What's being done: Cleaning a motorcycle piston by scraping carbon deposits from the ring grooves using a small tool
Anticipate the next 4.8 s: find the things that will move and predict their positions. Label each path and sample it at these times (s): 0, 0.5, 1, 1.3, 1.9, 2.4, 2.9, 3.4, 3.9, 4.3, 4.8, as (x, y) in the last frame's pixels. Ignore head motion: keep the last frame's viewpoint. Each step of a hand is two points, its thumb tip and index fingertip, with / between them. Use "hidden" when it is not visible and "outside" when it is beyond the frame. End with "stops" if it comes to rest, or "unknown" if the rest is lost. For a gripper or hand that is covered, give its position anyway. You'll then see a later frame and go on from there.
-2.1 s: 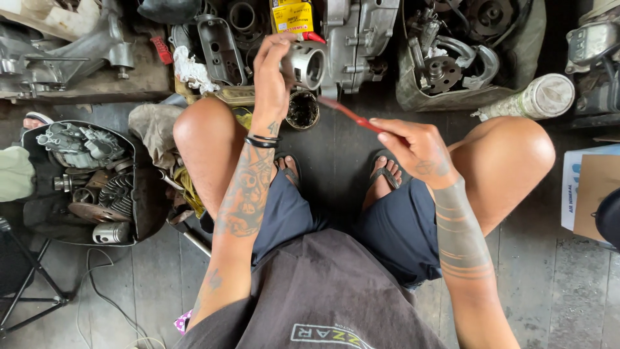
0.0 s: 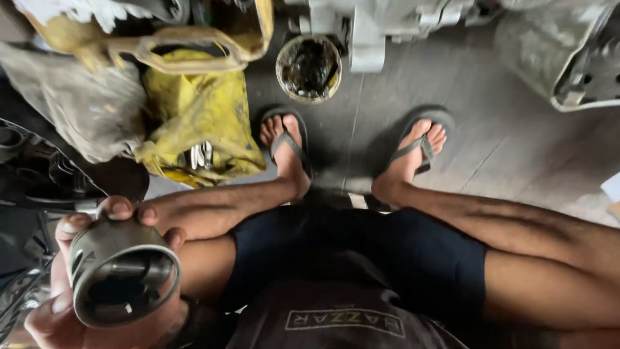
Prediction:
silver metal piston: (122, 271) (102, 242) (236, 159) (285, 113) (337, 150) (331, 133) (339, 141) (338, 140) (325, 143) (323, 135) (323, 136)
red-handled wire brush: hidden hidden (594, 187) (515, 159) (389, 154) (396, 134) (387, 143) (401, 125) (380, 143) (391, 132) (388, 141)
left hand: (62, 310)/(78, 230) (72, 261)/(86, 189) (195, 136)/(224, 103) (254, 71)/(294, 94) (334, 129)/(334, 132) (340, 117)/(325, 117) (346, 124)/(333, 130) (338, 124)/(336, 132) (334, 120)/(328, 121) (324, 118)/(324, 111) (322, 117)/(323, 111)

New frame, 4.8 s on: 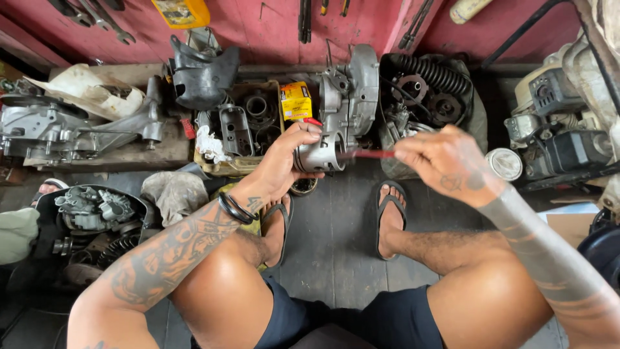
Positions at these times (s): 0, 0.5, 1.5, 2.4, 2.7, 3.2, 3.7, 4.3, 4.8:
red-handled wire brush: (386, 154) (385, 156) (389, 147) (385, 152) (378, 162) (393, 151) (376, 175) (384, 169) (384, 169)
right hand: (403, 150)/(401, 153) (408, 150)/(400, 157) (411, 149)/(405, 144) (405, 151)/(403, 145) (392, 164)/(392, 163) (403, 158)/(408, 150) (393, 178)/(396, 188) (403, 162)/(407, 180) (405, 170)/(407, 169)

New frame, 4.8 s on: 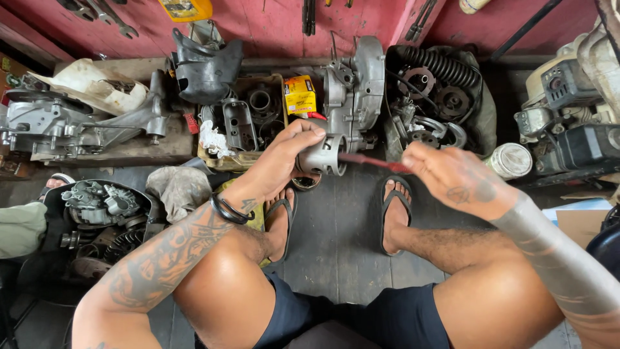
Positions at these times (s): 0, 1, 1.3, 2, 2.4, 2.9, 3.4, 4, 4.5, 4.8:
silver metal piston: (322, 155) (326, 160) (328, 162) (320, 160) (321, 158) (335, 160) (334, 164) (333, 159) stops
red-handled wire brush: (389, 166) (380, 184) (388, 173) (380, 195) (391, 164) (369, 172) (368, 174) (380, 169) (381, 167) (365, 175)
left hand: (317, 133)/(324, 135) (325, 141)/(328, 144) (324, 136)/(329, 140) (319, 138)/(321, 134) (317, 136)/(321, 133) (337, 139)/(336, 140) (340, 148)/(336, 144) (337, 146)/(334, 139) (332, 137)/(330, 130) (337, 145)/(334, 135)
right hand: (411, 167)/(413, 166) (402, 192)/(389, 189) (403, 188)/(389, 188) (391, 190)/(387, 213) (397, 174)/(398, 164) (376, 177)/(377, 169) (375, 181)/(375, 173) (390, 175)/(388, 170) (386, 178)/(386, 172) (367, 182)/(370, 176)

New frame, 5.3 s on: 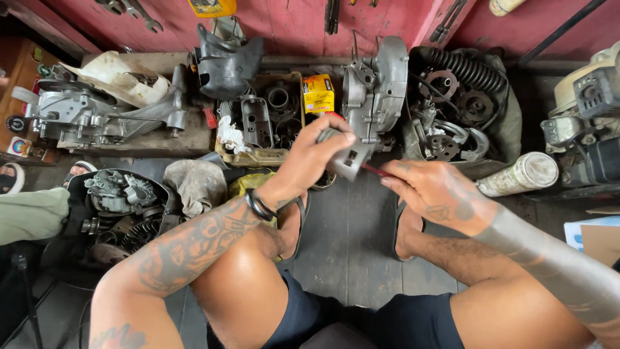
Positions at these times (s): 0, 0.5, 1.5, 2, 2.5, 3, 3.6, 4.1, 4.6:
silver metal piston: (346, 155) (334, 147) (351, 160) (362, 153) (362, 153) (354, 157) (369, 164) (347, 142) (361, 167)
red-handled wire brush: (380, 173) (377, 166) (379, 165) (419, 145) (388, 166) (394, 174) (398, 175) (405, 157) (404, 159)
left hand: (351, 139)/(351, 133) (340, 129)/(342, 127) (359, 132)/(353, 139) (360, 130)/(369, 138) (371, 131)/(362, 137) (364, 147)/(360, 139) (371, 156)/(373, 144) (332, 126)/(351, 117) (351, 140)/(373, 147)
right hand: (388, 181)/(385, 173) (388, 171)/(382, 168) (393, 166)/(392, 163) (428, 150)/(423, 140) (399, 170)/(404, 171) (407, 182)/(396, 180) (403, 187)/(406, 185) (428, 177)/(419, 171) (385, 185)/(380, 200)

